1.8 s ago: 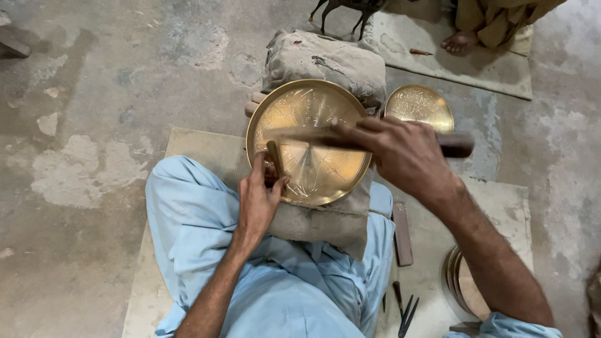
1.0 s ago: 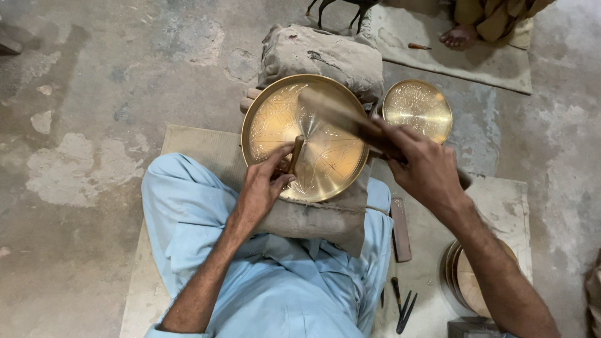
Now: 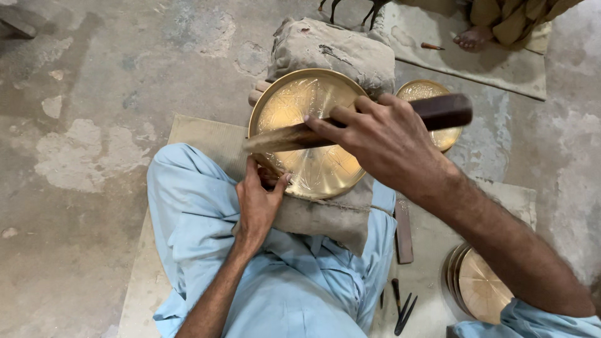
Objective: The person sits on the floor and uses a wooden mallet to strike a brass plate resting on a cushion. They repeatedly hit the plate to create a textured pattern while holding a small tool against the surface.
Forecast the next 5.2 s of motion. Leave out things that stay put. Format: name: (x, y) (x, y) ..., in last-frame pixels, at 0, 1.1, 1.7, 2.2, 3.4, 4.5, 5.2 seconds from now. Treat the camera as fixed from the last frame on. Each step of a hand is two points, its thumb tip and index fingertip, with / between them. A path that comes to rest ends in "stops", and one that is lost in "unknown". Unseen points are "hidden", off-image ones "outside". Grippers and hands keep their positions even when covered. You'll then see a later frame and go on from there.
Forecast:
long wooden mallet stick: (357, 128) (341, 125) (375, 133) (369, 127) (398, 167) (352, 118) (374, 126)
small engraving chisel: (269, 166) (271, 168) (284, 161) (280, 158) (312, 158) (281, 161) (282, 163)
left hand: (289, 175)/(266, 156) (291, 176)/(269, 156) (294, 175)/(278, 157) (295, 173)/(276, 153) (304, 178)/(309, 145) (295, 175)/(277, 160) (297, 177)/(276, 155)
right hand: (350, 134)/(312, 119) (350, 130)/(316, 106) (367, 138)/(335, 118) (373, 129)/(342, 107) (408, 183)/(384, 144) (357, 119)/(328, 97) (363, 132)/(332, 117)

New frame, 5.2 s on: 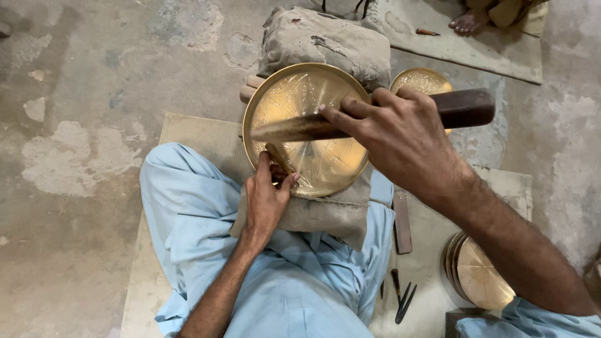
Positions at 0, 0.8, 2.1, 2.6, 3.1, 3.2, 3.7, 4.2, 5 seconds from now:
long wooden mallet stick: (374, 120) (376, 126) (424, 234) (415, 229) (413, 231) (413, 229) (417, 192) (418, 168) (343, 124)
small engraving chisel: (281, 161) (281, 161) (238, 124) (243, 153) (235, 111) (226, 112) (271, 138) stops
left hand: (297, 174)/(274, 152) (299, 174)/(276, 159) (249, 122)/(246, 118) (256, 150)/(249, 158) (249, 111)/(244, 110) (238, 115)/(234, 110) (281, 151)/(260, 120) (287, 155)/(266, 120) (282, 152)/(266, 122)
right hand: (363, 127)/(332, 112) (367, 132)/(335, 116) (388, 222)/(394, 227) (380, 222)/(386, 226) (378, 223)/(384, 227) (379, 222)/(384, 226) (389, 211)/(395, 210) (386, 195)/(399, 187) (361, 155)/(360, 110)

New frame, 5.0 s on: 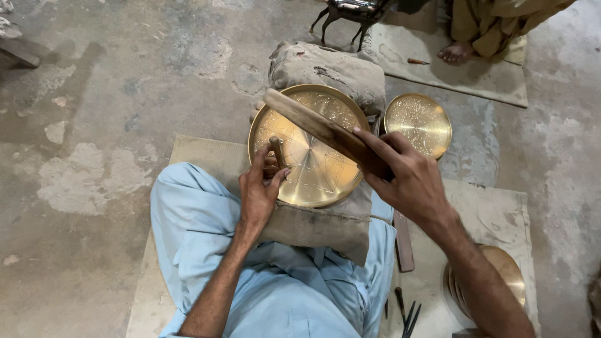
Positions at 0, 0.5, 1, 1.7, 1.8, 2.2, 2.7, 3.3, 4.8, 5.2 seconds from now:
long wooden mallet stick: (343, 143) (336, 134) (355, 129) (346, 128) (355, 133) (349, 131) (350, 131) (339, 121) (343, 126) (367, 150)
small engraving chisel: (279, 156) (278, 156) (276, 156) (279, 160) (279, 159) (278, 159) (280, 160) (283, 160) (286, 165) (290, 164)
left hand: (286, 170)/(271, 143) (285, 170)/(269, 142) (287, 171)/(271, 146) (287, 173)/(272, 149) (287, 174)/(272, 148) (286, 174)/(271, 148) (289, 175)/(274, 150) (290, 175)/(276, 150) (292, 182)/(279, 153) (292, 179)/(284, 151)
right hand: (361, 171)/(358, 130) (357, 151)/(339, 113) (360, 133)/(335, 108) (369, 147)/(343, 105) (368, 146)/(341, 111) (365, 140)/(337, 108) (358, 138)/(333, 109) (361, 137)/(338, 106) (369, 145)/(342, 112) (375, 155)/(350, 130)

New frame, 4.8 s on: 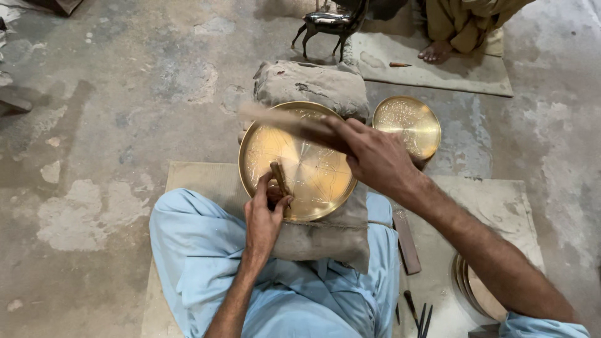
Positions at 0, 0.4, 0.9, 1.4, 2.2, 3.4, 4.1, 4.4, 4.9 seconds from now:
long wooden mallet stick: (331, 137) (357, 158) (395, 187) (382, 198) (387, 205) (395, 212) (389, 216) stops
small engraving chisel: (281, 180) (285, 179) (316, 178) (329, 185) (330, 186) (330, 188) (329, 189) stops
left hand: (289, 196)/(273, 170) (288, 194)/(277, 167) (311, 193)/(321, 162) (316, 198)/(339, 172) (314, 196)/(338, 177) (308, 196)/(336, 174) (312, 198)/(330, 179) (309, 196)/(328, 178) (303, 199)/(327, 178)
right hand: (358, 152)/(328, 124) (366, 161)/(339, 139) (342, 218)/(353, 211) (372, 225)/(386, 207) (396, 228)/(403, 195) (398, 226)/(399, 194) (392, 225)/(401, 194) (394, 230)/(393, 197) (393, 232)/(393, 200)

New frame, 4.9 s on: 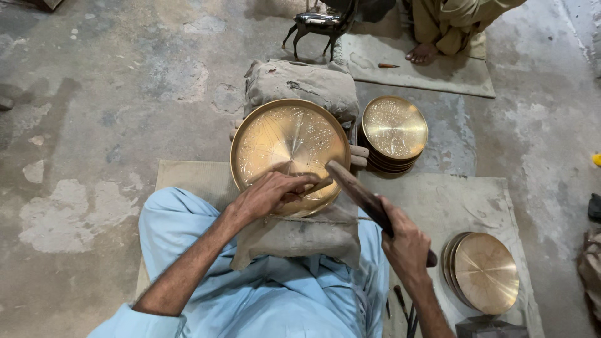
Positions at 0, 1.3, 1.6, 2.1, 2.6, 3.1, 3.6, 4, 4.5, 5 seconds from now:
long wooden mallet stick: (380, 212) (387, 200) (377, 209) (379, 208) (379, 204) (388, 188) (326, 162) (317, 142) (316, 137) (328, 137)
small engraving chisel: (316, 188) (314, 185) (313, 185) (313, 184) (311, 184) (261, 168) (259, 173) (260, 175) stops
left hand: (296, 198)/(319, 177) (297, 198)/(317, 175) (296, 198)/(315, 176) (291, 201)/(311, 178) (293, 202)/(308, 178) (271, 183)/(256, 161) (271, 185)/(253, 164) (272, 186)/(253, 166) (273, 187)/(257, 169) (273, 188)/(259, 166)
right hand: (384, 230)/(383, 198) (379, 218)/(389, 182) (378, 220)/(383, 185) (378, 221)/(382, 187) (376, 221)/(379, 190) (342, 218)/(349, 196) (336, 183)/(331, 145) (339, 158)/(316, 128) (339, 145)/(309, 123) (343, 151)/(321, 115)

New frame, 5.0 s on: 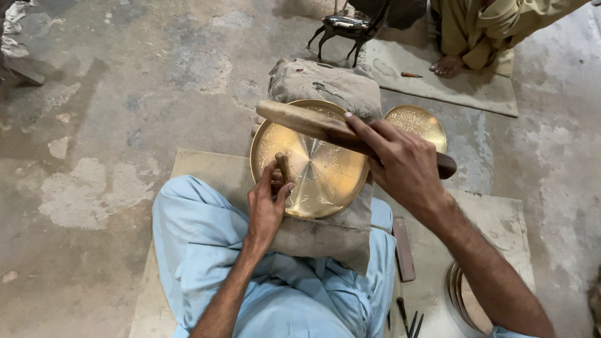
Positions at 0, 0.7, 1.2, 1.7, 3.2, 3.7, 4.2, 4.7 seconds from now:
long wooden mallet stick: (355, 139) (359, 147) (351, 136) (351, 137) (388, 200) (406, 194) (412, 200) (409, 205)
small engraving chisel: (285, 170) (285, 169) (288, 169) (289, 170) (334, 184) stops
left hand: (291, 184)/(280, 161) (293, 185)/(281, 161) (295, 186)/(283, 163) (296, 187)/(285, 164) (319, 196)/(339, 176) stops
right hand: (368, 154)/(351, 117) (370, 163)/(351, 125) (371, 160)/(352, 125) (370, 159)/(352, 124) (373, 226)/(390, 220) (384, 223)/(397, 214) (385, 228)/(398, 220) (386, 233)/(399, 224)

